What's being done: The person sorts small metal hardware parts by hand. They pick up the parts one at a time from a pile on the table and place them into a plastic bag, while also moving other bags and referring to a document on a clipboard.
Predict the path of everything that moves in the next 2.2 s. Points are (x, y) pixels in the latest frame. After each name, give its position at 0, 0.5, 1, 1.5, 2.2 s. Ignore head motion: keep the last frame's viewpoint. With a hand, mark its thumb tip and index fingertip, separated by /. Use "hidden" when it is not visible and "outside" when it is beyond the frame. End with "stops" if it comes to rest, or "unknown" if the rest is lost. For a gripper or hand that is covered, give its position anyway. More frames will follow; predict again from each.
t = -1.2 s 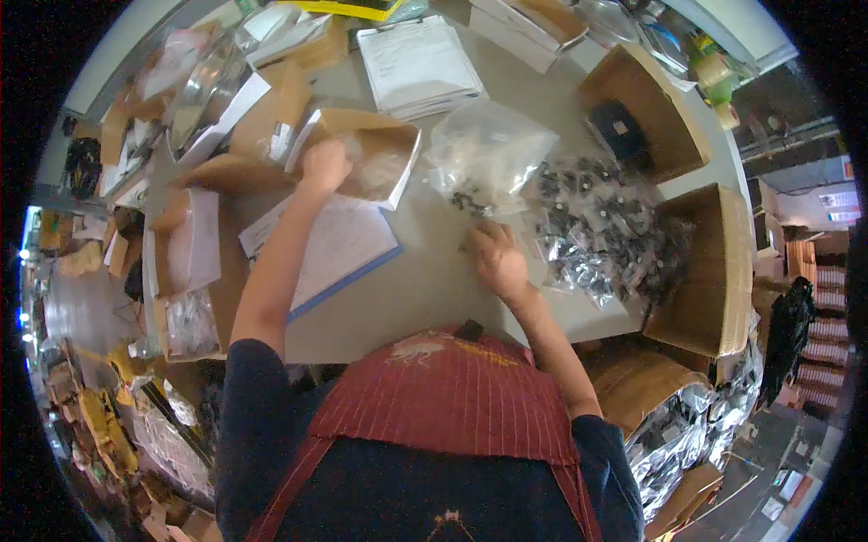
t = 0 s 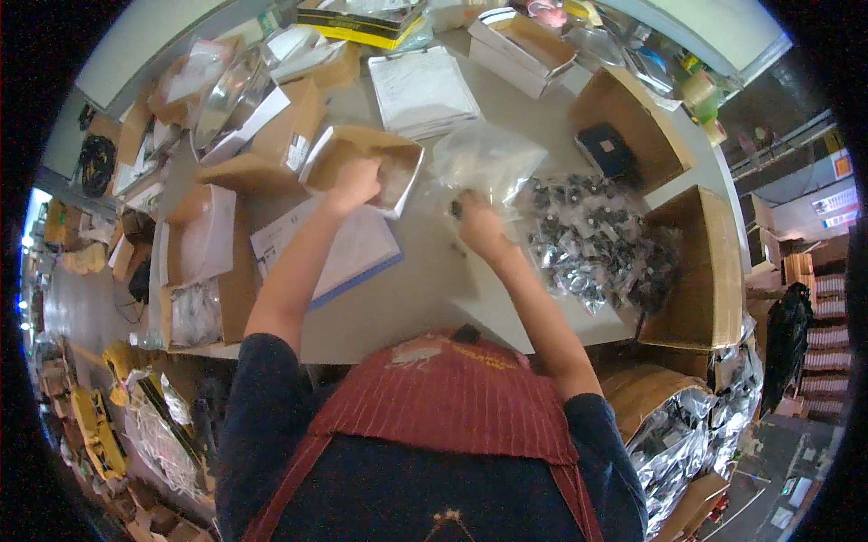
small clear plastic bag: hidden hidden (374, 211) (419, 288) (448, 289)
bunch of small dark metal parts: (460, 210) (471, 234) (461, 260) stops
left hand: (372, 182)/(374, 173) (379, 180)/(379, 174) (377, 207)/(379, 202) (424, 287)/(421, 282) (452, 296)/(439, 281)
right hand: (465, 220)/(460, 199) (463, 266)/(458, 239) (500, 268)/(488, 244) (489, 279)/(480, 265) (465, 286)/(460, 273)

